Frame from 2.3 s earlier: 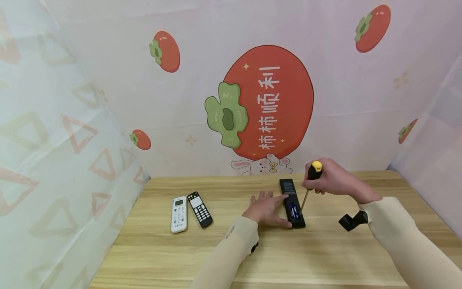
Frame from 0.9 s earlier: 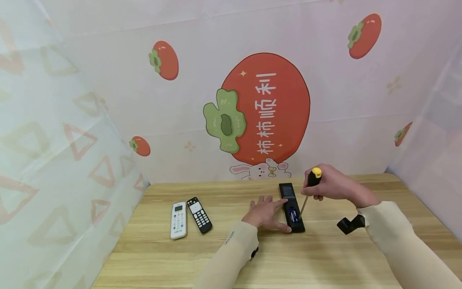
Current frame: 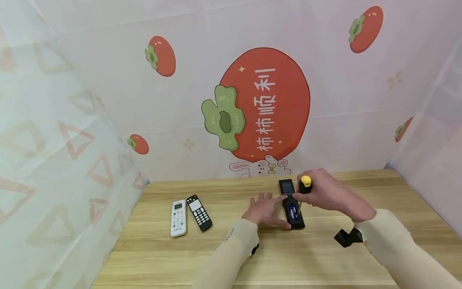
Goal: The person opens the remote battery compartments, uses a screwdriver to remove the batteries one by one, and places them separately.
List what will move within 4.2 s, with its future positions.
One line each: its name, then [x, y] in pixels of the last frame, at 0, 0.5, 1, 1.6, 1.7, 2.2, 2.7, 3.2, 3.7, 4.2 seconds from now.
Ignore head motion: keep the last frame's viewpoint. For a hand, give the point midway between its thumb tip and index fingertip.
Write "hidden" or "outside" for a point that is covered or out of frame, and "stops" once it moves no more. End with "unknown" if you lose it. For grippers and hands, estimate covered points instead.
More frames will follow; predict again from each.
right hand: [296, 199] [298, 195] [299, 193] [300, 193] [299, 193] [300, 194] [297, 188] [297, 183] [298, 192] [299, 193]

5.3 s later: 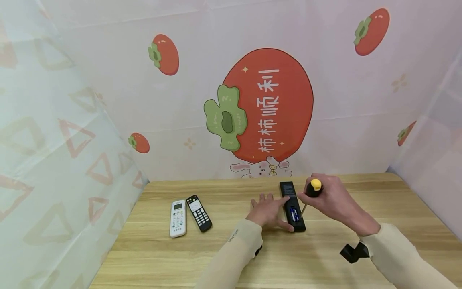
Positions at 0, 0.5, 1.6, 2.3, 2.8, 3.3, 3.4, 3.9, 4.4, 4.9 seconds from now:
black and yellow screwdriver: [309, 198] [318, 178] [320, 188] [319, 189] [314, 187] [312, 188] [312, 188] [306, 186] [301, 176] [299, 170]
blue battery: [296, 214] hidden [185, 203] stops
right hand: [301, 197] [309, 181] [314, 186] [312, 187] [307, 184] [306, 185] [306, 186] [298, 186] [294, 174] [292, 165]

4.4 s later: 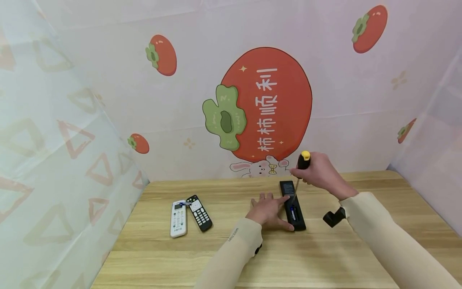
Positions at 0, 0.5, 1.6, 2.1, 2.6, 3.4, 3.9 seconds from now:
black and yellow screwdriver: [300, 175] [298, 169] [300, 174] [299, 177] [301, 182] [305, 177] [318, 176]
blue battery: [293, 214] [293, 214] [293, 215] [292, 215] [314, 195] hidden hidden
right hand: [293, 173] [291, 164] [291, 174] [292, 175] [292, 183] [297, 176] [310, 173]

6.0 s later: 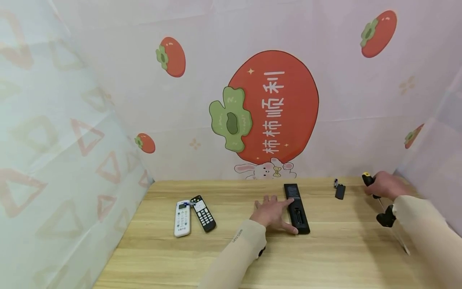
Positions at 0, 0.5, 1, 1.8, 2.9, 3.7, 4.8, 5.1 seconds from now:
long black remote: [297, 208] [297, 208] [297, 208] [297, 208] [296, 208] [323, 202] [328, 206] [327, 205]

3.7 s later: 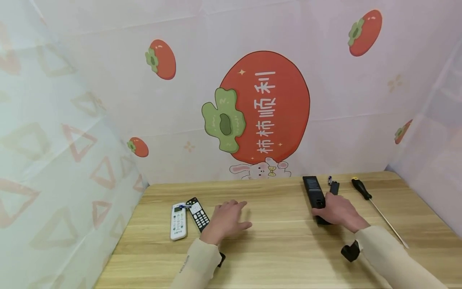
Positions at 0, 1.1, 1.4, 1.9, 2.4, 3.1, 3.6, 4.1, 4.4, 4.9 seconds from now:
small black remote with white buttons: [199, 216] [199, 216] [199, 213] [200, 213] [209, 211] [234, 215] [253, 221] [270, 230] [278, 236] [282, 242]
left hand: [246, 215] [212, 209] [203, 210] [202, 211] [208, 214] [231, 222] [249, 229] [262, 237] [267, 243] [271, 248]
right hand: [318, 209] [325, 207] [321, 207] [308, 215] [305, 219] [302, 224] [300, 225] [296, 226] [292, 230] [288, 237]

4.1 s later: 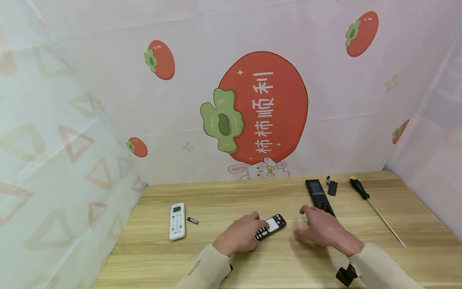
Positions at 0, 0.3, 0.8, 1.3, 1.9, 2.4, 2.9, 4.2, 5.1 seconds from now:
small black remote with white buttons: [268, 229] [276, 235] [280, 241] [279, 241] [279, 234] [280, 237] [278, 236] [277, 234] [277, 241]
left hand: [260, 237] [266, 243] [269, 247] [268, 247] [264, 238] [266, 238] [270, 234] [267, 229] [268, 230]
right hand: [295, 225] [290, 229] [286, 237] [284, 240] [284, 235] [284, 241] [285, 237] [281, 237] [283, 244]

